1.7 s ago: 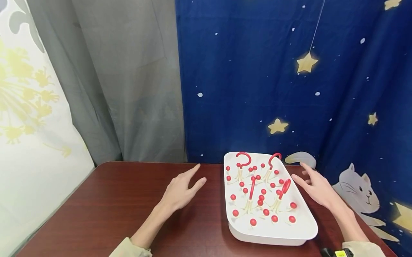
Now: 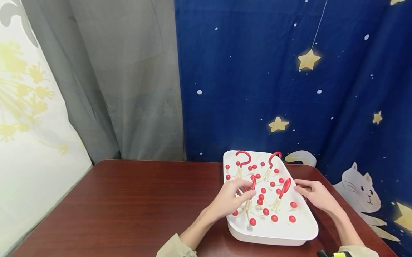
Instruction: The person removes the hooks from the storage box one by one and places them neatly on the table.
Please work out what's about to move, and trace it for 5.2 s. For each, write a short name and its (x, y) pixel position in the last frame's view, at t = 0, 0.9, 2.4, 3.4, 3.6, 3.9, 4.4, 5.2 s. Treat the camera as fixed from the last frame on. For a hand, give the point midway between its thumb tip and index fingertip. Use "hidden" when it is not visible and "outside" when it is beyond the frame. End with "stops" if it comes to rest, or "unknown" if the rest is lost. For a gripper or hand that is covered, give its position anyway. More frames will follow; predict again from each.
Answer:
red and cream multi-prong hook: (249, 201) (250, 194) (205, 166) (202, 167) stops
left hand: (251, 191) (252, 185) (204, 155) (197, 156) (198, 156) (198, 156) (196, 152) (216, 153)

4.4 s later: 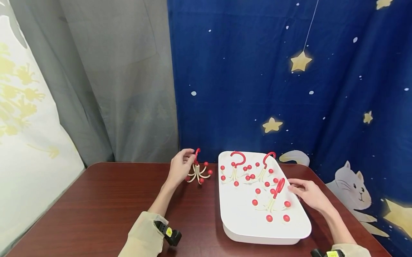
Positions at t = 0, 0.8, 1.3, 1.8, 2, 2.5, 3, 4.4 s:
red and cream multi-prong hook: (234, 171) (234, 171) (234, 171) (234, 171) (234, 171) (235, 170) (235, 171) (228, 161)
left hand: (191, 154) (211, 154) (219, 158) (225, 158) (228, 156) (230, 156) (234, 160) (228, 149)

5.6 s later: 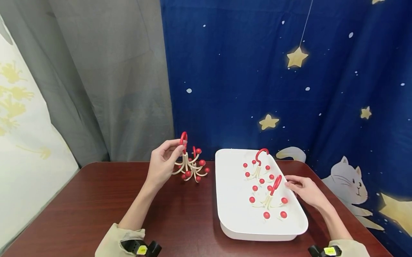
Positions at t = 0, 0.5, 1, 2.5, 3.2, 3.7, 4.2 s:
red and cream multi-prong hook: (185, 157) (173, 158) (165, 161) (159, 168) stops
left hand: (180, 145) (166, 147) (159, 149) (152, 158) (150, 157) (146, 155) (142, 149)

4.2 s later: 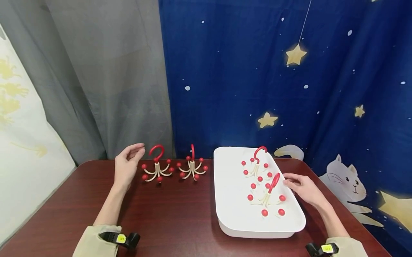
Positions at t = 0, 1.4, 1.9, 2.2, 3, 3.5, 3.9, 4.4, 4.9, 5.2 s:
red and cream multi-prong hook: (268, 196) (268, 196) (268, 196) (268, 196) (268, 196) (268, 196) (268, 195) (270, 196) (267, 185) (259, 181)
left hand: (139, 147) (183, 147) (209, 153) (223, 157) (252, 169) (269, 180) (274, 184) (274, 185) (269, 176) (260, 171)

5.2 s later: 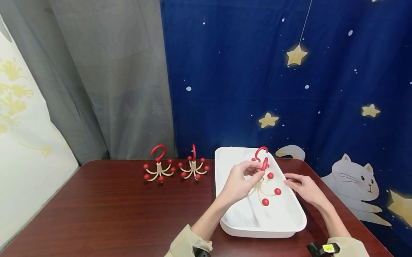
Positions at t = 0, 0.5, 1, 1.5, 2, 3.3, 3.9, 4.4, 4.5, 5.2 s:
red and cream multi-prong hook: (259, 181) (238, 174) (219, 170) (200, 172) (183, 174) (144, 198) (144, 201) stops
left hand: (261, 171) (239, 164) (218, 159) (197, 162) (177, 163) (136, 184) (136, 190) (133, 187) (133, 186) (142, 168)

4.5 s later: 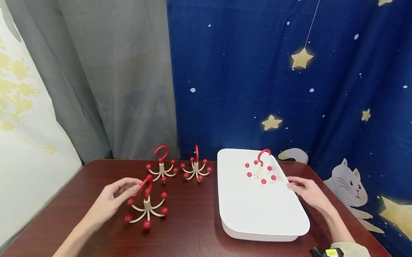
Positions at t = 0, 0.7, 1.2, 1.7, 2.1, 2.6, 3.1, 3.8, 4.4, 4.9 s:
left hand: (136, 186) (146, 168) (163, 162) (183, 162) (196, 161) (209, 159) (223, 156) (235, 150) (246, 148) (253, 151)

